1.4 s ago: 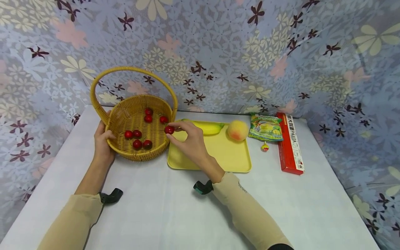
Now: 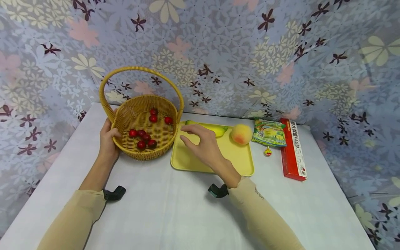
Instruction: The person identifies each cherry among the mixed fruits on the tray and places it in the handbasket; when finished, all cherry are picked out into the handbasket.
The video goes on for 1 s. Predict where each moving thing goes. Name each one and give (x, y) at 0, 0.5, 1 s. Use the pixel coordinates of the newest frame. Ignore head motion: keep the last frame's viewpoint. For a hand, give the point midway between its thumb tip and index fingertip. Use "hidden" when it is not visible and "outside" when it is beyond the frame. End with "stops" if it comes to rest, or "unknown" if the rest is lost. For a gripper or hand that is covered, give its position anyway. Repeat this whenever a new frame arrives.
right hand: (186, 133) (221, 141) (245, 153)

